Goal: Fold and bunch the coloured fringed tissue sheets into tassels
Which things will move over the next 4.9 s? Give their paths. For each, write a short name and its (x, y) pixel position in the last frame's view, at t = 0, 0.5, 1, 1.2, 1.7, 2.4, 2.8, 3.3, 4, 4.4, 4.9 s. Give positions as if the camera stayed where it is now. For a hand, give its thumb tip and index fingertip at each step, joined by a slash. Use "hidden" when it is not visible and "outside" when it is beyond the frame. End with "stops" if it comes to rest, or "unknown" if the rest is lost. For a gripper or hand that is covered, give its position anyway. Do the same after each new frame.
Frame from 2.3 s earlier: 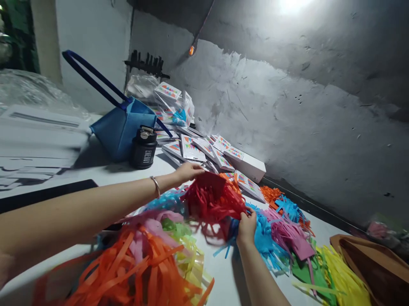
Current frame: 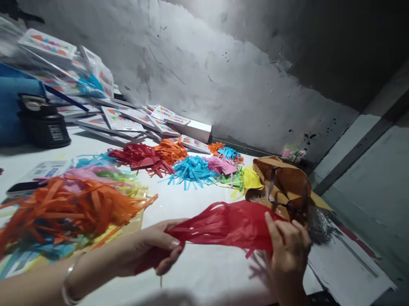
stack of red fringed tissue sheets: (233, 226) (179, 244) (167, 251) stops
single red fringed tissue sheet (tassel): hidden hidden (179, 254) (178, 258) (177, 260) (178, 256) (178, 257) (180, 253) (182, 247) (190, 245) (181, 245)
left hand: (179, 249)/(190, 240) (152, 265)/(170, 254) (164, 270)/(167, 278) (164, 282)/(162, 285) (163, 275)/(163, 286) (165, 268)/(168, 281) (165, 272)/(165, 280) (156, 252)/(161, 260) (162, 242)/(174, 235) (178, 250)/(178, 250) (175, 256)/(170, 258)
right hand: (268, 236)/(259, 217) (208, 268)/(198, 263) (192, 280)/(183, 273) (190, 278)/(183, 284) (185, 278)/(181, 270) (265, 232)/(263, 230) (189, 268)/(179, 266) (198, 246)/(192, 255) (200, 237)/(196, 244) (205, 236)/(200, 233) (187, 255)/(177, 253)

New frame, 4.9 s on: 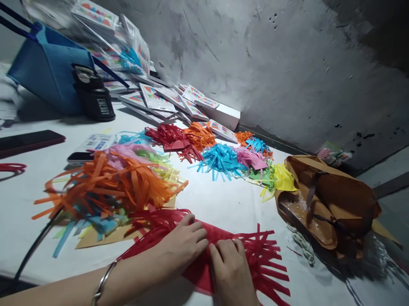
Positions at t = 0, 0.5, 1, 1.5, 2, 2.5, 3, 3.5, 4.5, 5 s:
single red fringed tissue sheet (tassel): (211, 240) (213, 238) (212, 238) (210, 241) (207, 239) (207, 235) (207, 235) (212, 236) (226, 217) (402, 301)
left hand: (204, 247)/(200, 250) (203, 227)/(196, 232) (207, 233)/(206, 230) (200, 241)/(194, 245) (199, 233)/(196, 239) (202, 238)/(198, 241) (202, 236)/(197, 242) (202, 232)/(200, 235) unknown
right hand: (219, 256)/(209, 249) (231, 238)/(227, 244) (220, 240)/(213, 248) (226, 249)/(219, 255) (221, 242)/(213, 248) (213, 239)/(206, 250) (215, 241)/(208, 251) (224, 241)/(219, 244) (245, 218)/(238, 221) outside

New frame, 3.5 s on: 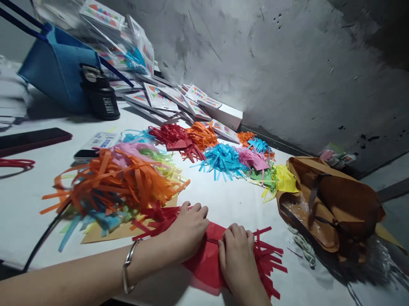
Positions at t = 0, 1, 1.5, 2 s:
single red fringed tissue sheet (tassel): (213, 235) (228, 216) outside outside
right hand: (225, 240)/(220, 243) (246, 218)/(240, 221) outside outside

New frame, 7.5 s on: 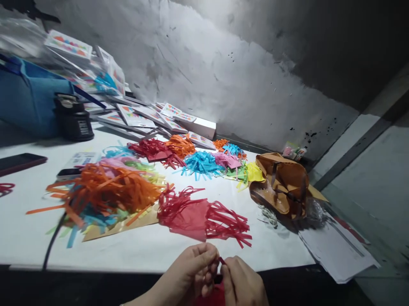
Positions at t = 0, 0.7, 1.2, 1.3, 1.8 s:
single red fringed tissue sheet (tassel): (217, 282) (202, 281) (202, 278) stops
left hand: (220, 247)/(212, 265) (209, 243)/(200, 264) (210, 245)/(201, 263) (210, 245)/(201, 263) (211, 246)/(205, 261)

